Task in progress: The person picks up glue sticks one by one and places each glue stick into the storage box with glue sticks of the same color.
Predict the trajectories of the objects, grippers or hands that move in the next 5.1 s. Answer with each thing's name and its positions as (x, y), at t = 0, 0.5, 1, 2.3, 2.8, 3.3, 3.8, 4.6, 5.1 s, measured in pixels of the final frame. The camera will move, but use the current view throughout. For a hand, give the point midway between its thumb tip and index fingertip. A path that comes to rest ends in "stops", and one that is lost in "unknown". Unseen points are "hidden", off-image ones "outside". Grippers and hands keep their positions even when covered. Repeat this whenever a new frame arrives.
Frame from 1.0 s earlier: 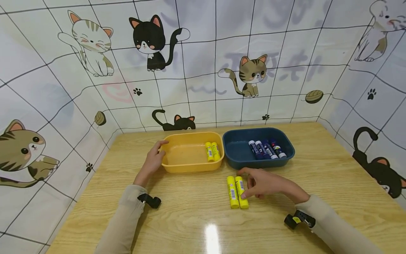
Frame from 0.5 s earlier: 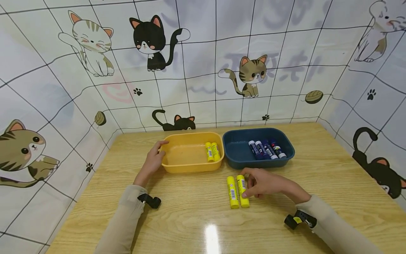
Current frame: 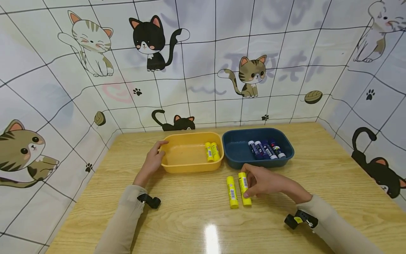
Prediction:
yellow glue stick: (245, 189) (246, 188) (247, 186) (236, 169) (227, 153) (217, 138) (205, 135) (201, 143) (201, 147)
right hand: (245, 187) (245, 186) (247, 183) (237, 166) (229, 151) (218, 135) (207, 131) (202, 138) (201, 142)

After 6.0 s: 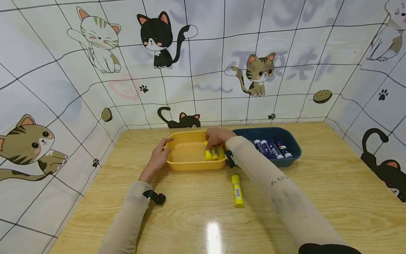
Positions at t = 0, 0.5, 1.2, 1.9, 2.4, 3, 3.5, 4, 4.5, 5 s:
right hand: (209, 147) (210, 144) (216, 143) (232, 168) (238, 179) (238, 182) (237, 185) (237, 187) (236, 184) (235, 183)

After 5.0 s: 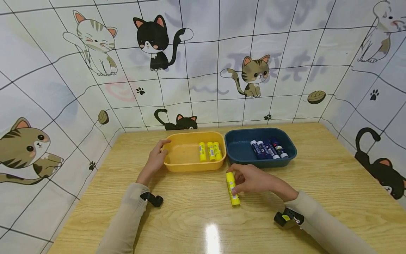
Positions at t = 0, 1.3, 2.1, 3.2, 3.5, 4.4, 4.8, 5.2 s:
yellow glue stick: (233, 188) (230, 180) (217, 152) (195, 134) (191, 134) (194, 145) (196, 149) (199, 151)
right hand: (232, 183) (231, 173) (217, 145) (194, 128) (190, 128) (194, 138) (194, 144) (199, 145)

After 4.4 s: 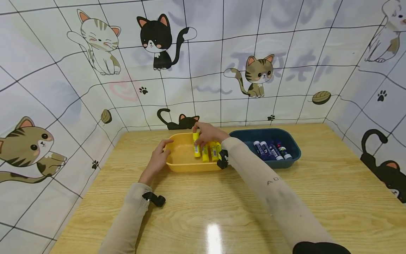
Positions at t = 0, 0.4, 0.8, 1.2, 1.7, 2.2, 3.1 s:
yellow glue stick: (197, 145) (198, 150) (201, 151) stops
right hand: (196, 138) (197, 144) (202, 145) (203, 149) (204, 149) (208, 143) (247, 171)

